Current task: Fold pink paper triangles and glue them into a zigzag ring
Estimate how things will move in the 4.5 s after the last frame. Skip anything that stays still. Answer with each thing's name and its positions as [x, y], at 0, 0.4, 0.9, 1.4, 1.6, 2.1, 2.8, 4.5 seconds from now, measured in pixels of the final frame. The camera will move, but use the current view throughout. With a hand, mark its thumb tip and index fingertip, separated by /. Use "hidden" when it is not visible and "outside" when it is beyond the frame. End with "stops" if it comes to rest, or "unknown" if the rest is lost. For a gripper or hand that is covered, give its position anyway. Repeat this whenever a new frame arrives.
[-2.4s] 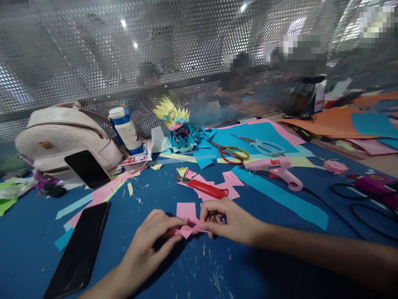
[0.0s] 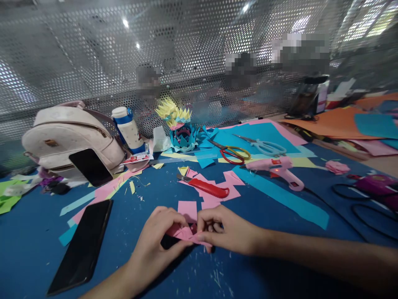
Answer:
pink folded paper ring: [190, 234] [190, 234] [194, 232] [197, 242] [197, 242] [189, 223] [187, 227] hidden
left hand: [196, 239]/[188, 229] [196, 240]/[189, 230] [188, 235]/[192, 228] [182, 245]/[193, 247] [182, 244]/[193, 246] [190, 232]/[189, 230] [188, 239]/[189, 243] unknown
right hand: [192, 240]/[201, 240] [193, 240]/[201, 240] [193, 235]/[201, 235] [193, 246]/[204, 247] [192, 246]/[204, 246] [203, 235]/[205, 237] [199, 235]/[207, 239] [210, 189]/[200, 179]

